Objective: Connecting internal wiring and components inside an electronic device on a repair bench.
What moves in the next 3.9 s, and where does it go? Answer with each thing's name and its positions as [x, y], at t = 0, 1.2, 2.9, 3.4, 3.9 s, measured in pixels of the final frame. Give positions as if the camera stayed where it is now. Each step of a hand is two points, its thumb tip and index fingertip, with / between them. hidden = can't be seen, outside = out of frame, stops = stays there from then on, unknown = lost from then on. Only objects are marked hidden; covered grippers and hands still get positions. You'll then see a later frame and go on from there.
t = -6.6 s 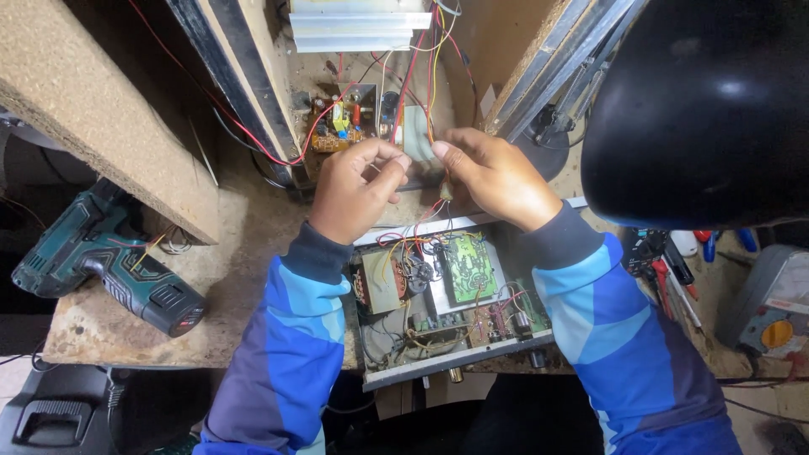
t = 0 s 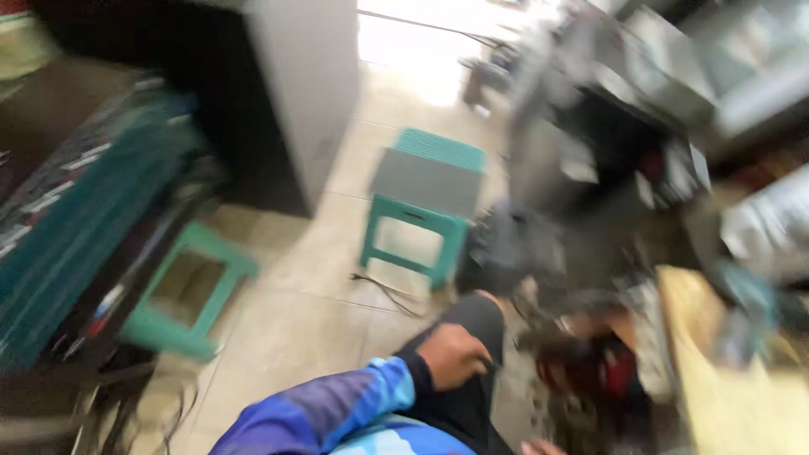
left hand: [483, 367]/[487, 363] [617, 351]/[614, 342] unknown
right hand: [519, 429]/[523, 432] outside unknown

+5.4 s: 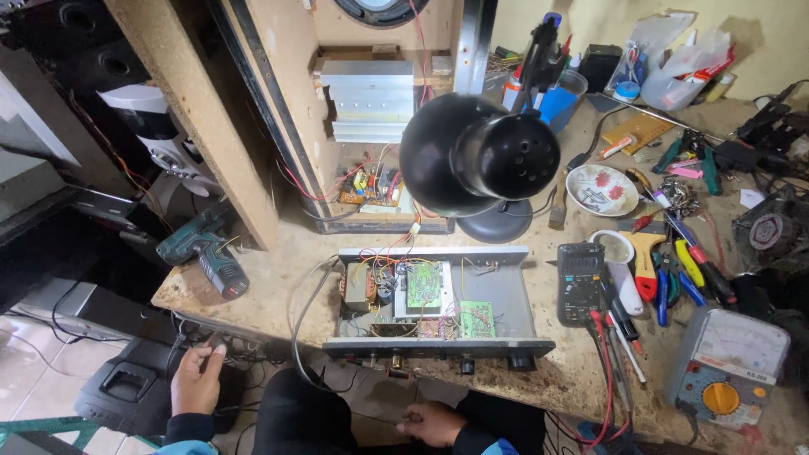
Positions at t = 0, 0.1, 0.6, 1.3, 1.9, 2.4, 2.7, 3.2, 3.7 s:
black power plug with cord: [206, 358] [207, 359] [208, 357] [207, 358] [213, 355] [228, 375] [302, 432] hidden hidden
left hand: [223, 350]/[218, 358] [222, 350]/[218, 358] [223, 349]/[218, 354] [221, 347]/[217, 358] [226, 342]/[220, 349] [237, 381]/[234, 385] [310, 447]/[305, 426] outside/[294, 437] [284, 441]/[294, 432]
right hand: [399, 424]/[402, 416] [397, 425]/[402, 416] [396, 426]/[399, 421] [393, 425]/[397, 412] [387, 424]/[393, 418] [387, 425]/[394, 418] [384, 424]/[392, 416] [369, 425]/[380, 419] [364, 418]/[377, 417]

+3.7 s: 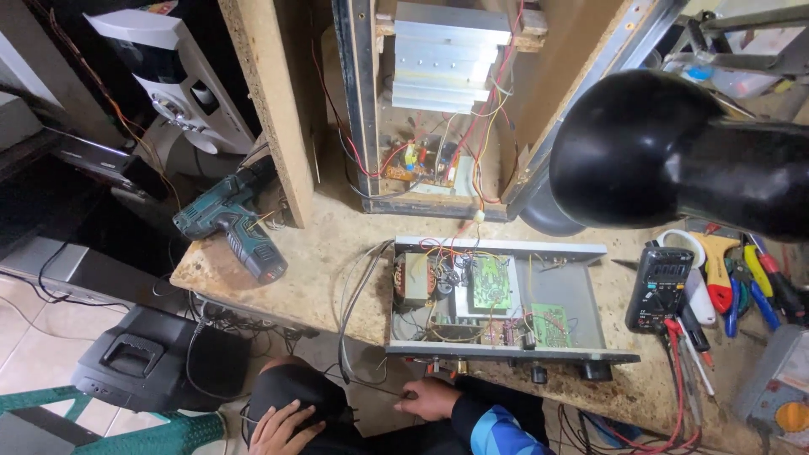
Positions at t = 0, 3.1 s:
left hand: [321, 433]/[329, 422] [276, 382]/[274, 372]
right hand: [396, 406]/[406, 403] [407, 103]/[412, 90]

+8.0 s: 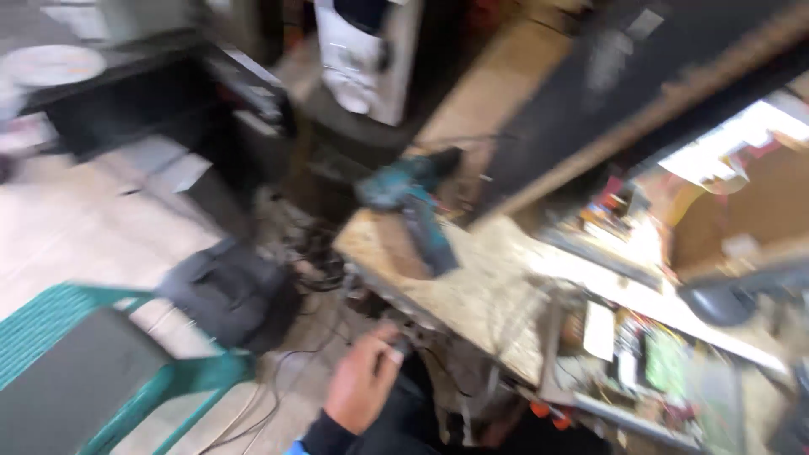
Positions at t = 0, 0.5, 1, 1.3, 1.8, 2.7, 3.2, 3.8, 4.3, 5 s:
black power plug with cord: [396, 346] [423, 419] [416, 450] [413, 433] [442, 431] [463, 406] [439, 401] [507, 360] [510, 314] [510, 316]
white connector with red and yellow wires: hidden hidden hidden hidden [670, 289] [670, 289] [670, 289] [670, 289] [641, 281] [662, 283]
left hand: [394, 352]/[388, 354] [435, 434]/[424, 421] [423, 453]/[419, 444] [419, 437]/[416, 426] [442, 429]/[441, 421] [475, 400]/[471, 403] [454, 394]/[448, 394] [527, 342]/[524, 337] [524, 300]/[525, 297] [525, 301]/[523, 299]

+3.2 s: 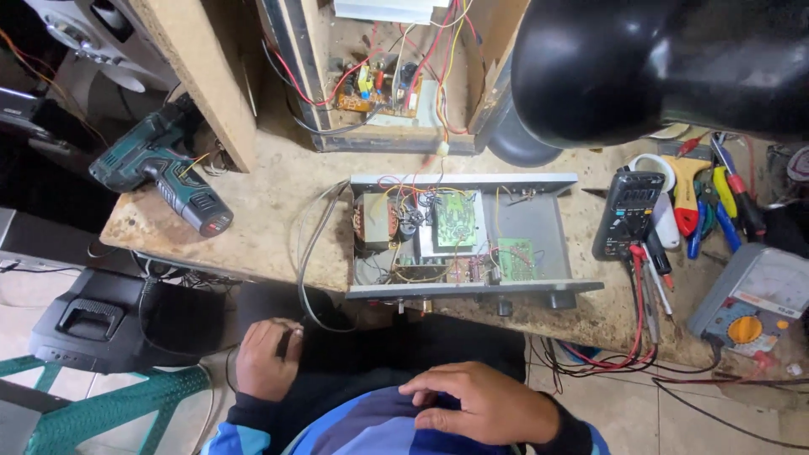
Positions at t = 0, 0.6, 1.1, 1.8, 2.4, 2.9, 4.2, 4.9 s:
black power plug with cord: [284, 341] [277, 282] [280, 236] stops
left hand: [297, 330]/[297, 332] [295, 257]/[298, 253] [292, 217]/[298, 214] [291, 218]/[299, 217] [291, 217]/[300, 217] stops
right hand: [417, 420]/[400, 394] [472, 153]/[475, 151] [452, 137]/[450, 151] [446, 135]/[443, 154] [451, 127]/[447, 148] [449, 129]/[445, 145] [451, 142]/[446, 144] [450, 138]/[447, 143]

